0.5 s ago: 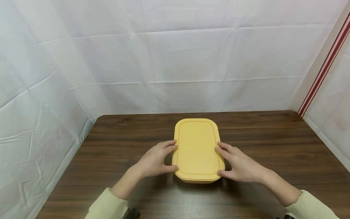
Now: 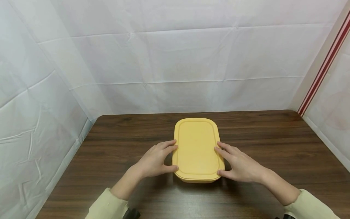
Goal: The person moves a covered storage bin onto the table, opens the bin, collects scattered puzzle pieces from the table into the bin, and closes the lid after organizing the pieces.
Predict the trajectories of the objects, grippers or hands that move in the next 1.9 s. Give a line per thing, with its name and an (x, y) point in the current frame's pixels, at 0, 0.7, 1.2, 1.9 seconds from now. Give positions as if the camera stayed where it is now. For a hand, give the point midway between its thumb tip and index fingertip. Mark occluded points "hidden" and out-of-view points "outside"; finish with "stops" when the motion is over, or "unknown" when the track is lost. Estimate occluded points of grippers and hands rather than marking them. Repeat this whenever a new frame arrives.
left hand: (175, 155) (174, 143) (175, 136) unknown
right hand: (211, 157) (211, 145) (209, 136) unknown

